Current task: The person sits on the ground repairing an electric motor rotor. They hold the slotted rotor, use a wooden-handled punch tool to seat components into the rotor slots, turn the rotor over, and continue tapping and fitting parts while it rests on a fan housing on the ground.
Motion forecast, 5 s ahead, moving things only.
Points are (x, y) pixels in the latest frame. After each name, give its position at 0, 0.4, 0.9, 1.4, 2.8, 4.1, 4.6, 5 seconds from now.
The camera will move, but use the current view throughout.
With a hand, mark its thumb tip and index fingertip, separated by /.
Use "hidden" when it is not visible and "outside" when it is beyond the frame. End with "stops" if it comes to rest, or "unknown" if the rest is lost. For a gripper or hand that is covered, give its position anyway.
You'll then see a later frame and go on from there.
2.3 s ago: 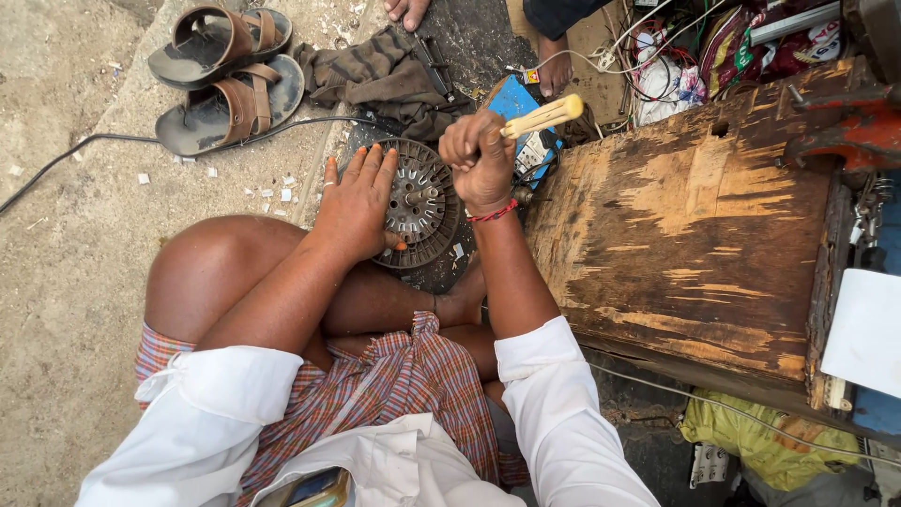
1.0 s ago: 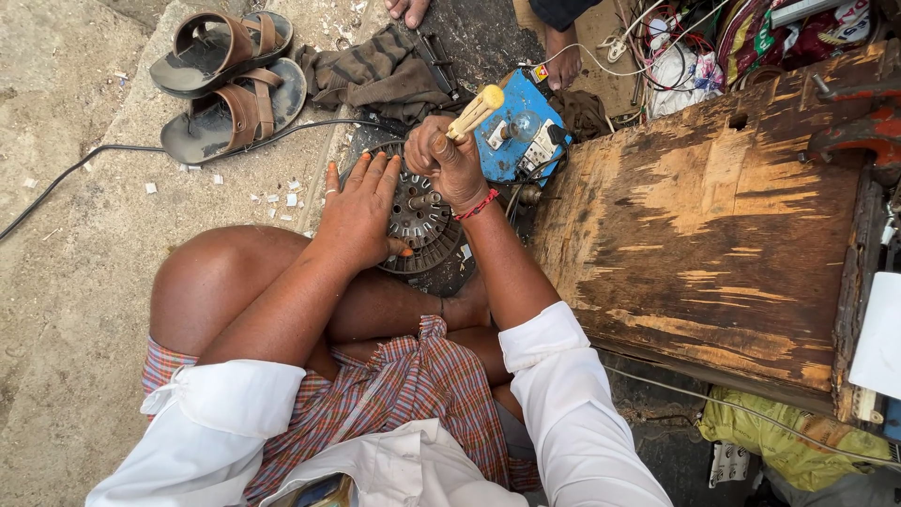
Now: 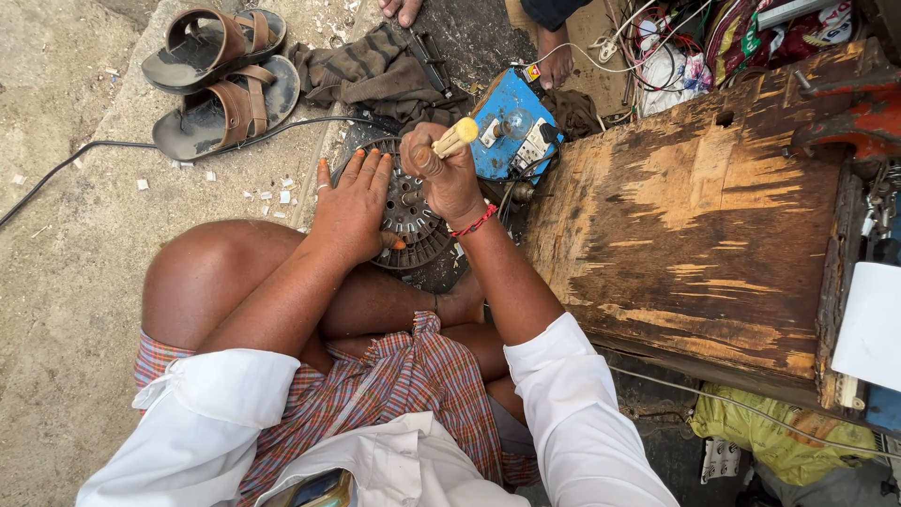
yellow-handled screwdriver-like punch tool: (441, 148) (456, 143) (453, 143) (436, 145) (433, 156) (501, 141) (467, 133) (456, 136)
right hand: (423, 154)/(424, 167) (444, 139)/(440, 160) (441, 145)/(432, 164) (422, 157)/(421, 168) (417, 172)/(419, 176) (488, 134)/(465, 131) (451, 126)/(430, 122) (435, 124)/(415, 134)

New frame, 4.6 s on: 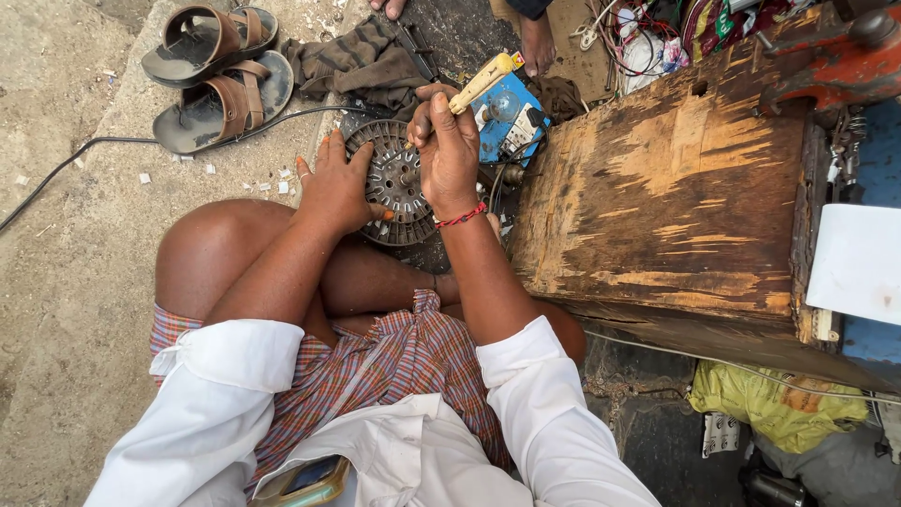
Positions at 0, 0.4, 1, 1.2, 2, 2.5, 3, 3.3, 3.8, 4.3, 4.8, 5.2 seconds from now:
yellow-handled screwdriver-like punch tool: (458, 104) (447, 108) (458, 133) (456, 134) (453, 110) (441, 109) (424, 118) (457, 138) (464, 150) (454, 133) (441, 126) (433, 112)
right hand: (443, 97)/(422, 96) (428, 98)/(409, 109) (441, 111)/(428, 145) (437, 110)/(424, 146) (476, 106)/(429, 115) (455, 112)/(416, 124) (420, 124)/(403, 145) (454, 141)/(429, 159) (466, 151)/(437, 164) (452, 140)/(424, 152) (427, 128)/(407, 146) (429, 114)/(412, 139)

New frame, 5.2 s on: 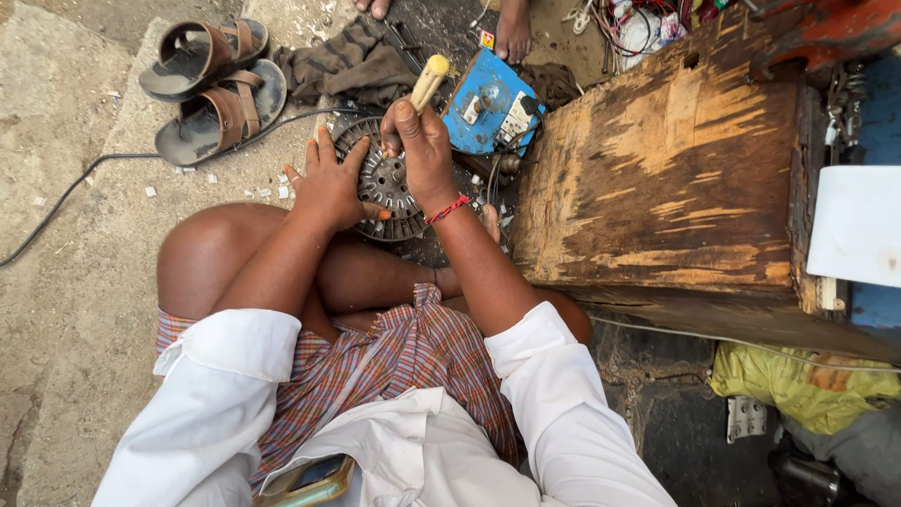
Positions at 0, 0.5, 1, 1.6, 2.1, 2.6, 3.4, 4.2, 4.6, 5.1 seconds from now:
yellow-handled screwdriver-like punch tool: (415, 103) (432, 133) (439, 134) (498, 163) (475, 161) (459, 163) (471, 150) (494, 180) (495, 183) (470, 182)
left hand: (387, 224)/(366, 137) (386, 224)/(362, 138) (385, 225)/(360, 138) (369, 225)/(354, 143) (376, 226)/(357, 145) (377, 218)/(368, 147) (380, 229)/(383, 147) (374, 211)/(378, 167) (377, 210)/(375, 177) (374, 215)/(376, 178)
right hand: (410, 105)/(397, 132) (432, 135)/(408, 151) (440, 136)/(416, 153) (508, 169)/(478, 160) (470, 170)/(454, 160) (449, 167)/(445, 160) (463, 149)/(451, 153) (487, 172)/(483, 166) (483, 176)/(480, 168) (436, 179)/(430, 176)

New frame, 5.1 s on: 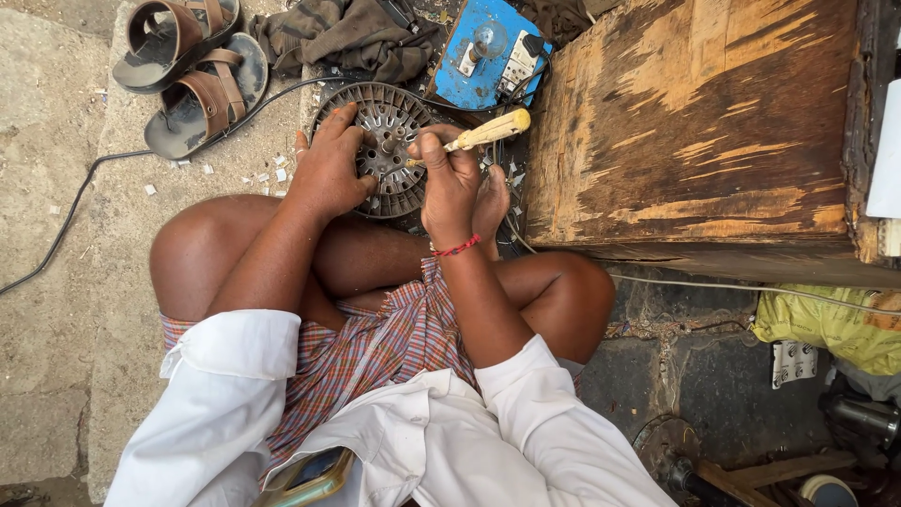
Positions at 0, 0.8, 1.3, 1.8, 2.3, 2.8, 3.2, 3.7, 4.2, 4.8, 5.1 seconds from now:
yellow-handled screwdriver-like punch tool: (466, 141) (400, 129) (401, 122) (419, 123) (451, 123) (452, 131) (445, 126) (459, 126) (483, 136) (490, 158) (488, 156)
right hand: (428, 143)/(422, 139) (366, 162)/(375, 161) (373, 158)/(376, 154) (378, 162)/(381, 157) (394, 153)/(395, 151) (393, 157)/(395, 156) (389, 155)/(391, 154) (398, 155)/(397, 156) (416, 157)/(413, 160) stops

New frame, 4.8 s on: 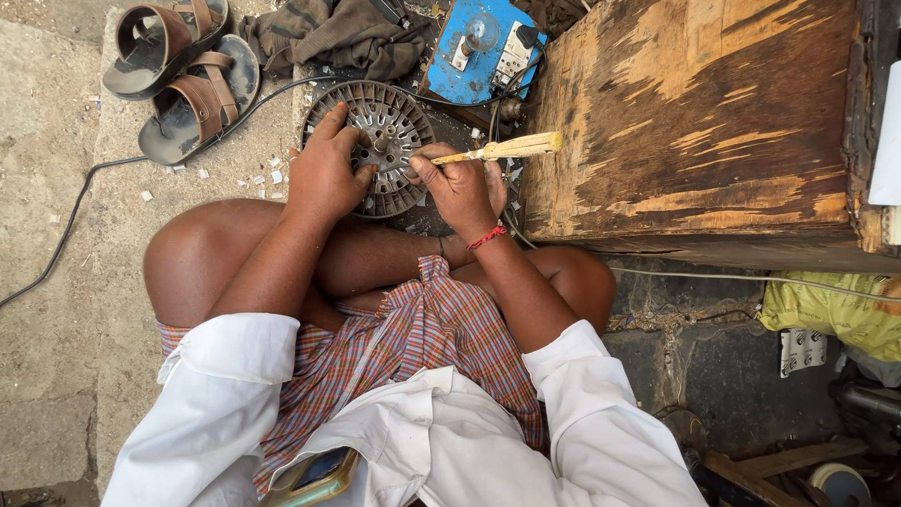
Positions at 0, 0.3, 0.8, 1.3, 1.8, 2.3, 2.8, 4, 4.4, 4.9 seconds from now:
yellow-handled screwdriver-like punch tool: (484, 154) (483, 151) (480, 155) (473, 167) (477, 155) (468, 144) (466, 149) (435, 143) (417, 205) (420, 132)
right hand: (416, 161)/(410, 160) (412, 160)/(408, 162) (409, 162)/(406, 162) (406, 169)/(405, 168) (405, 162)/(402, 161) (401, 158)/(399, 159) (400, 162)/(401, 163) (384, 170)/(388, 166) (385, 202)/(381, 187) (377, 170)/(378, 157)

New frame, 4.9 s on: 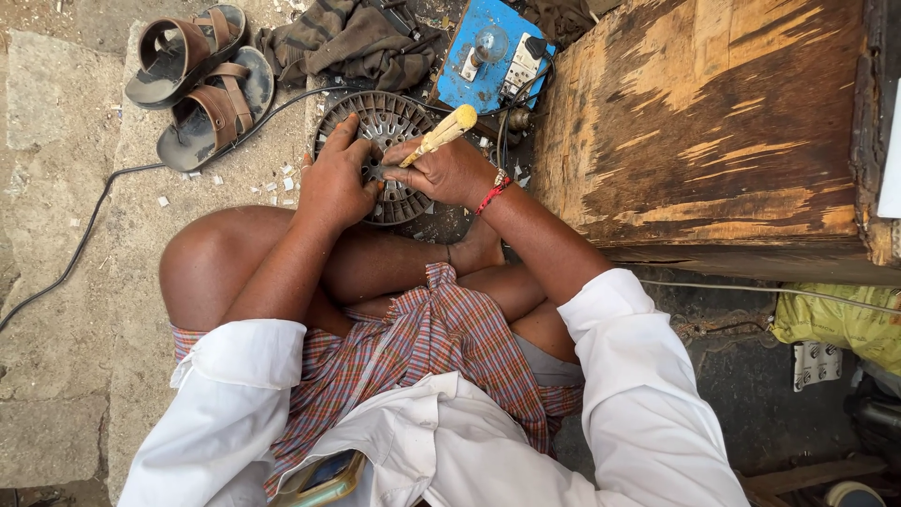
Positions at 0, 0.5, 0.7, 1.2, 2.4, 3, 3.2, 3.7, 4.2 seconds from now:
yellow-handled screwdriver-like punch tool: (429, 142) (453, 146) (455, 154) (530, 151) (409, 164) (481, 158) (480, 180) (454, 151) (465, 147)
left hand: (381, 188)/(374, 154) (380, 189)/(376, 157) (380, 189)/(376, 158) (380, 187)/(376, 152) (391, 208)/(371, 137) (394, 215)/(373, 133) (395, 218)/(376, 124) stops
right hand: (386, 179)/(388, 166) (397, 175)/(403, 168) (400, 174)/(404, 169) (442, 153)/(437, 154) (391, 192)/(389, 181) (415, 186)/(417, 176) (416, 197)/(417, 183) (404, 185)/(403, 175) (409, 186)/(409, 178)

